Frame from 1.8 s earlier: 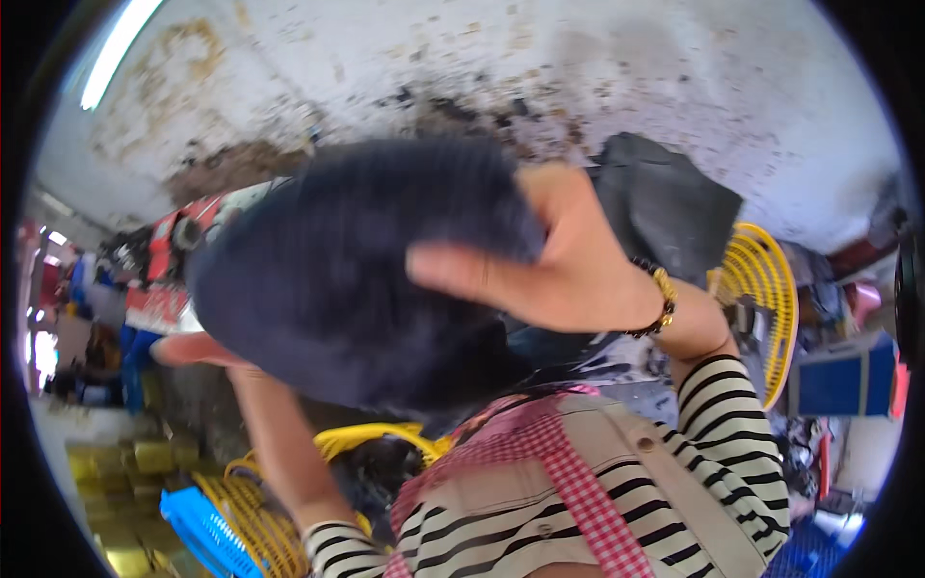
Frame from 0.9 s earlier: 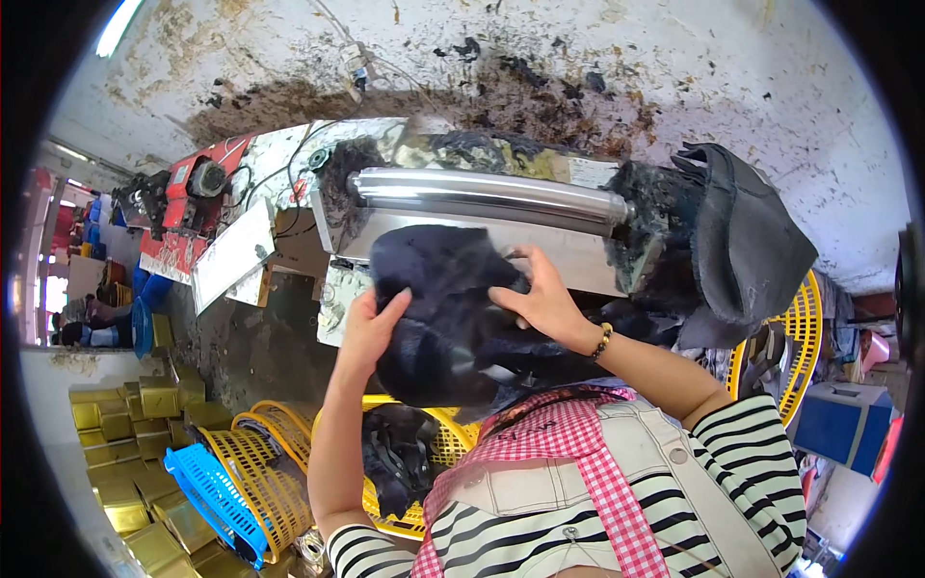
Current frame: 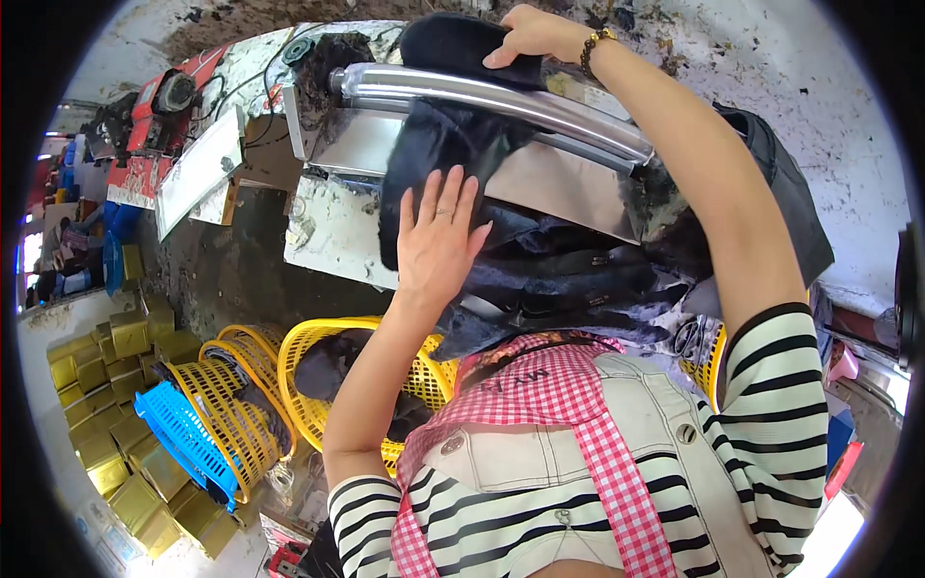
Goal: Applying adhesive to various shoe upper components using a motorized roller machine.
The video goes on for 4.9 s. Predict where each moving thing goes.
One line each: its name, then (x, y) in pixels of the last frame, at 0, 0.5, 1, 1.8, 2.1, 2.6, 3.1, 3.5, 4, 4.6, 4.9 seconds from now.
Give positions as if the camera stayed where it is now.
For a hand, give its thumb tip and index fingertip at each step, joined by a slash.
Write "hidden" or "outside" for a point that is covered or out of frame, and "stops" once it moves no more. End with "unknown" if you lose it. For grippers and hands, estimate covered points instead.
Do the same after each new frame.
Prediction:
dark fur-lined shoe upper: (451, 130) (470, 65) outside (532, 16) hidden hidden hidden hidden hidden hidden hidden
dark fur-lined shoe upper: (528, 260) (478, 243) (290, 315) (461, 190) (465, 157) (500, 57) (506, 8) outside (808, 127) (786, 238) (786, 238)
dark fur-lined shoe upper: hidden hidden hidden hidden hidden (512, 280) (508, 279) (517, 265) (525, 289) (461, 231) (404, 230)
left hand: (482, 225)/(474, 180) (506, 236)/(513, 244) (220, 383)/(216, 340) (429, 189)/(423, 176) (405, 267)/(401, 263) (434, 315)/(443, 334) (482, 350)/(470, 328) (477, 327)/(473, 309) (476, 361)/(492, 347) (453, 315)/(340, 237) (349, 298)/(340, 251)
right hand: (489, 64)/(501, 41) (499, 61)/(505, 43) outside (516, 51)/(541, 43) (505, 78)/(527, 63) outside outside outside (860, 237)/(865, 235) (526, 345)/(488, 294) (479, 350)/(475, 240)

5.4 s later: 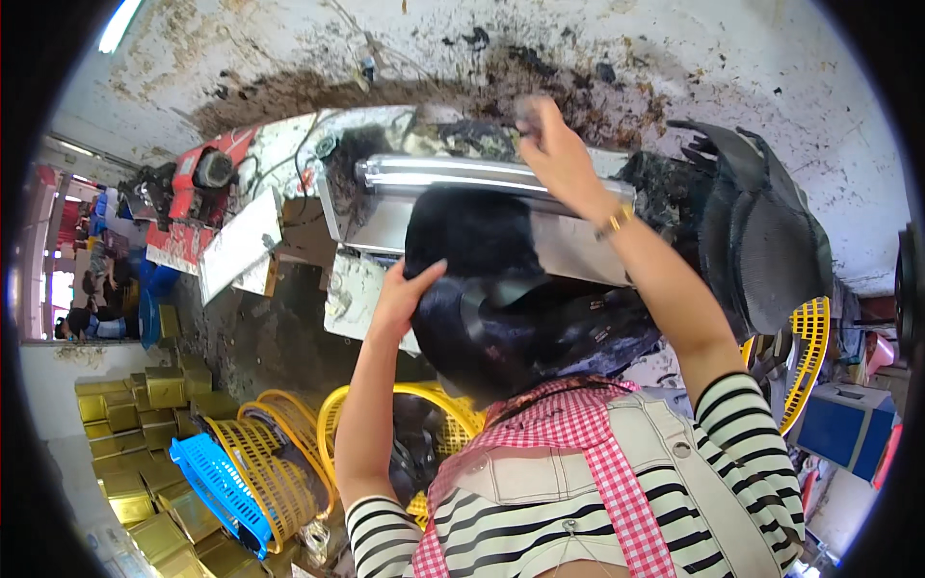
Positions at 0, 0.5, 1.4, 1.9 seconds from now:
dark fur-lined shoe upper: (470, 267) (465, 228) (470, 120) (517, 63)
left hand: (445, 265)/(441, 257) (423, 318)/(417, 317) (487, 385)/(500, 392) (483, 379)/(500, 376)
right hand: (517, 138)/(533, 119) (493, 142)/(513, 124) (459, 66)/(465, 18) outside

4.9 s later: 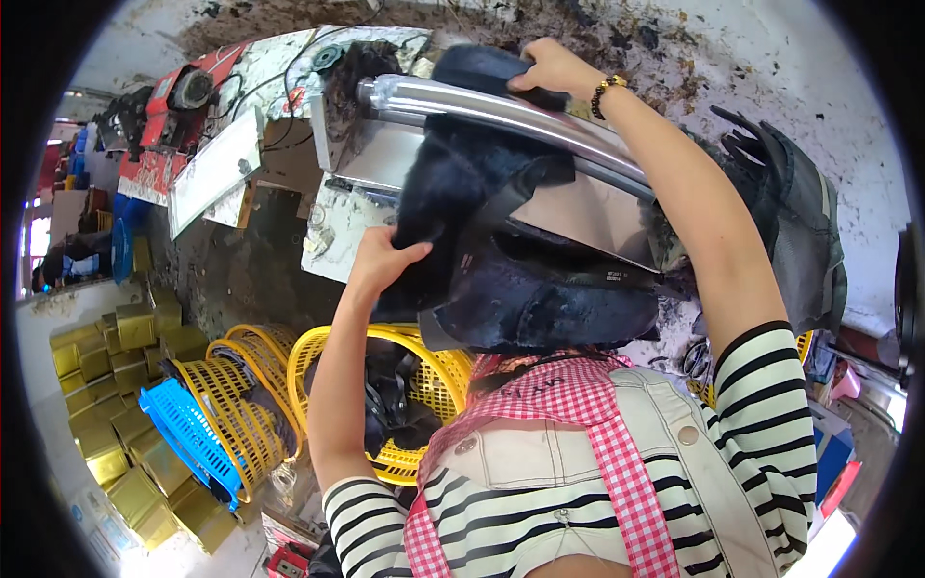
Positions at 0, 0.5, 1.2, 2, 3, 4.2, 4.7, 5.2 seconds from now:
dark fur-lined shoe upper: (470, 166) (469, 148) outside (504, 58) hidden hidden hidden hidden
dark fur-lined shoe upper: (528, 311) (528, 311) (425, 336) (483, 231) (488, 135) outside (816, 280) (823, 275)
left hand: (428, 250)/(419, 248) (463, 322)/(474, 339) (360, 301)/(347, 258) (444, 236)/(428, 212) (414, 250)/(393, 240) (495, 279)/(474, 258) (491, 252)/(455, 228) (487, 290)/(494, 270)
right hand: (508, 85)/(527, 72) (497, 134)/(500, 110) outside (500, 79)/(536, 67) (545, 33)/(550, 14) unknown

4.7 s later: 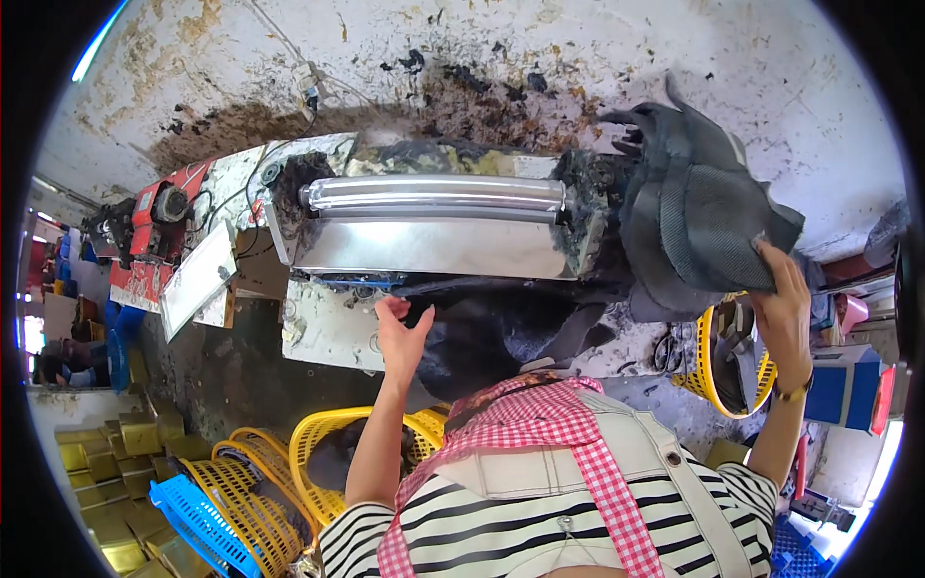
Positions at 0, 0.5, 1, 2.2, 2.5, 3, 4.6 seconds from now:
dark fur-lined shoe upper: (723, 210) (708, 198) stops
dark fur-lined shoe upper: (491, 332) (473, 340) (449, 230) (399, 287) (414, 274) (422, 210) (750, 94)
dark fur-lined shoe upper: hidden hidden (499, 334) (499, 334) (499, 334) (499, 334) (461, 351)
left hand: (430, 309)/(397, 297) (430, 340)/(428, 319) (451, 335)/(413, 301) (376, 288)/(374, 285) (422, 350)/(416, 330) (425, 406)/(438, 433) (446, 346)/(462, 311)
right hand: (761, 289)/(760, 271) (486, 337)/(468, 309) (509, 252)/(485, 218) (393, 172)/(420, 188) (378, 166)/(398, 192) (393, 134)/(403, 110) (850, 155)/(861, 205)

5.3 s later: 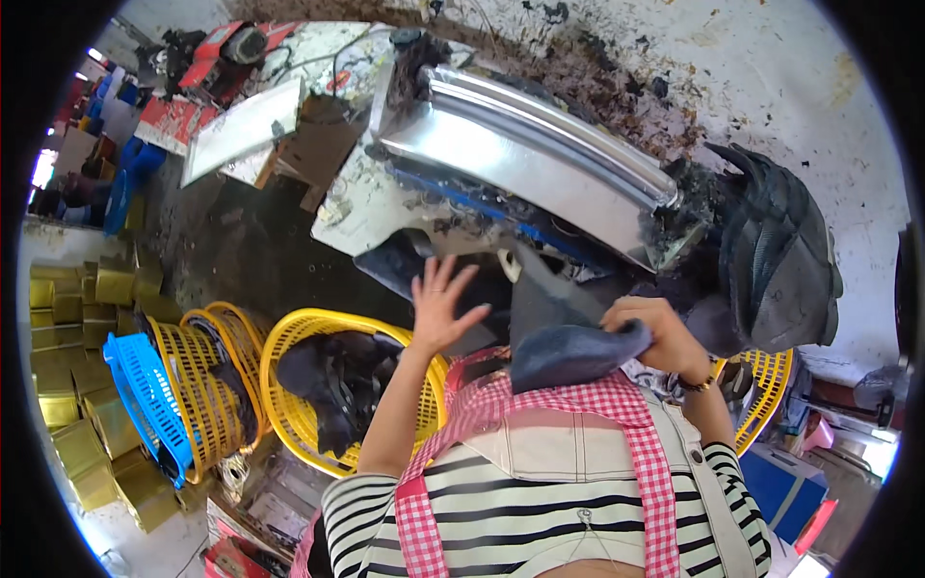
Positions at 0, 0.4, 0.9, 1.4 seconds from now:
dark fur-lined shoe upper: (564, 335) (569, 340) (474, 391) (449, 246)
left hand: (485, 309)/(472, 268) (551, 306)/(548, 251) (522, 358)/(527, 313) (425, 310)/(433, 268)
right hand: (618, 350)/(612, 333) (631, 375)/(618, 341) (585, 309)/(586, 250) (488, 265)/(490, 191)

